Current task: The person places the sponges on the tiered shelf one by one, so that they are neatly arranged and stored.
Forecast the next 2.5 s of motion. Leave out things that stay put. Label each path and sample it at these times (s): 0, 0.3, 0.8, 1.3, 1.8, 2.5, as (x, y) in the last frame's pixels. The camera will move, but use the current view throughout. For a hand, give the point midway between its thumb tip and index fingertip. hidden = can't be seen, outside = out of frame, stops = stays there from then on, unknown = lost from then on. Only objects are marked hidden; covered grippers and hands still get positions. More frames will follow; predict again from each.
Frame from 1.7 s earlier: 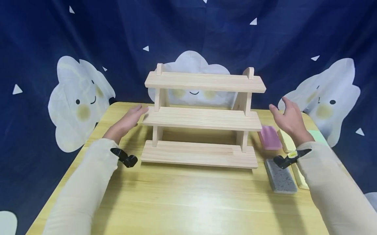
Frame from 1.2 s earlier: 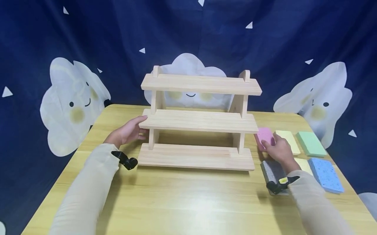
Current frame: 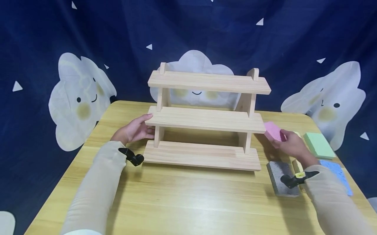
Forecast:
pink sponge: (274, 133) (286, 128) (295, 120) (259, 101) (237, 88) hidden
right hand: (276, 135) (291, 130) (297, 122) (262, 103) (237, 88) unknown

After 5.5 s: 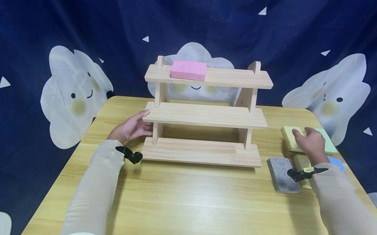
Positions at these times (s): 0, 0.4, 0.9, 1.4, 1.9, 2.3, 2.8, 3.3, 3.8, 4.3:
yellow sponge: (294, 139) (294, 138) (294, 138) (294, 138) (297, 123) (300, 106) (289, 82) (255, 78) (242, 77) hidden
right hand: (303, 129) (298, 141) (295, 146) (296, 145) (300, 129) (303, 108) (295, 83) (260, 76) (245, 74) unknown

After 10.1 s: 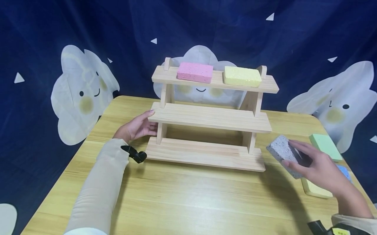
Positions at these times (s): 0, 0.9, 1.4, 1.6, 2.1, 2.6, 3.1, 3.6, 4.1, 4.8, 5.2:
gray speckled sponge: (289, 157) (272, 140) (255, 129) (249, 127) (237, 123) (225, 119) (208, 116) (197, 114) (192, 113) stops
right hand: (288, 151) (269, 138) (252, 126) (246, 124) (235, 119) (221, 116) (205, 114) (194, 113) (188, 111) (187, 110) (193, 108)

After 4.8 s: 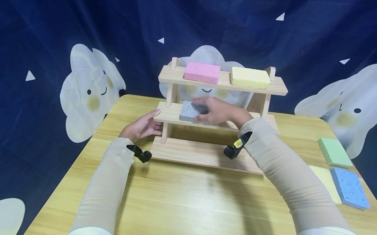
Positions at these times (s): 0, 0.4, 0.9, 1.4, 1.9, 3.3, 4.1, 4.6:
right hand: (193, 111) (200, 108) (213, 111) (227, 114) (239, 120) (270, 128) (294, 135) (304, 148)

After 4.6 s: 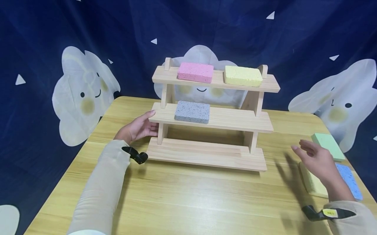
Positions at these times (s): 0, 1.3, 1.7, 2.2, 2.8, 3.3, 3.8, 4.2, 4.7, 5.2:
yellow sponge: (314, 181) (316, 179) (316, 179) (315, 178) (313, 177) (311, 174) (312, 162) (314, 154) (303, 141) (285, 132)
right hand: (298, 144) (325, 169) (324, 169) (316, 169) (312, 170) (309, 165) (309, 160) (312, 145) (302, 134) (282, 126)

